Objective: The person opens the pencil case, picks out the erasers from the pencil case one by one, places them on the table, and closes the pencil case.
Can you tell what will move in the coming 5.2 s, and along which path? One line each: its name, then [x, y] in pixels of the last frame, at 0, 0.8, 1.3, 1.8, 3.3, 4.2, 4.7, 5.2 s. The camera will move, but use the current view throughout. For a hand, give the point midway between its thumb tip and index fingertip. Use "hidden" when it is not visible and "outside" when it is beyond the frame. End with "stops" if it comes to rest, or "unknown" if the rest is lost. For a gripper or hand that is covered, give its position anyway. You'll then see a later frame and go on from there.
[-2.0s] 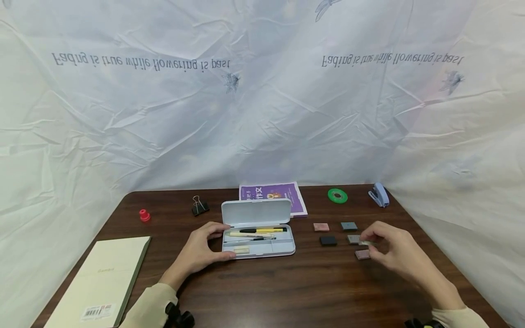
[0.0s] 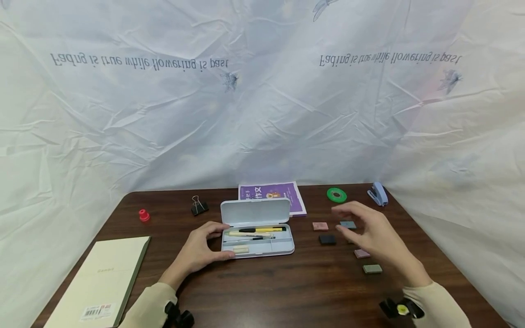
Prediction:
cream white eraser: [240, 247] [240, 247] [240, 247] [240, 247] [245, 238] [317, 223] [328, 246] [330, 253]
right hand: [338, 222] [265, 214] [242, 227] [238, 246] [243, 242] [316, 227] [329, 250] [328, 257]

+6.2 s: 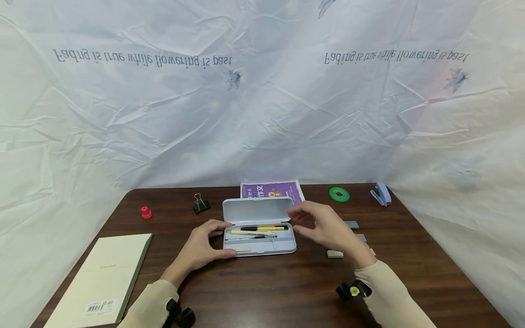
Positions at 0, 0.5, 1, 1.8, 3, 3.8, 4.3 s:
white eraser: [243, 250] [243, 250] [243, 250] [242, 249] [281, 229] [341, 247] [341, 265]
right hand: [293, 224] [257, 231] [242, 248] [240, 251] [279, 233] [345, 252] [344, 272]

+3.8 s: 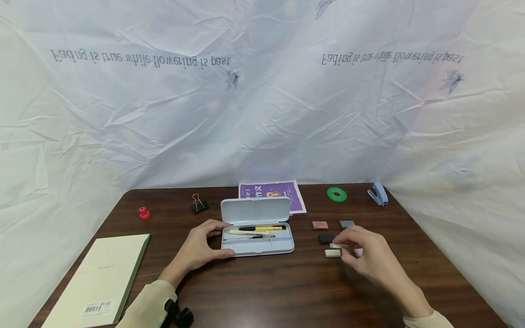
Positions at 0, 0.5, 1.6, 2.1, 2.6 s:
white eraser: [338, 246] [338, 264] [338, 269] stops
right hand: [342, 251] [341, 271] [336, 266] [308, 223] [290, 224]

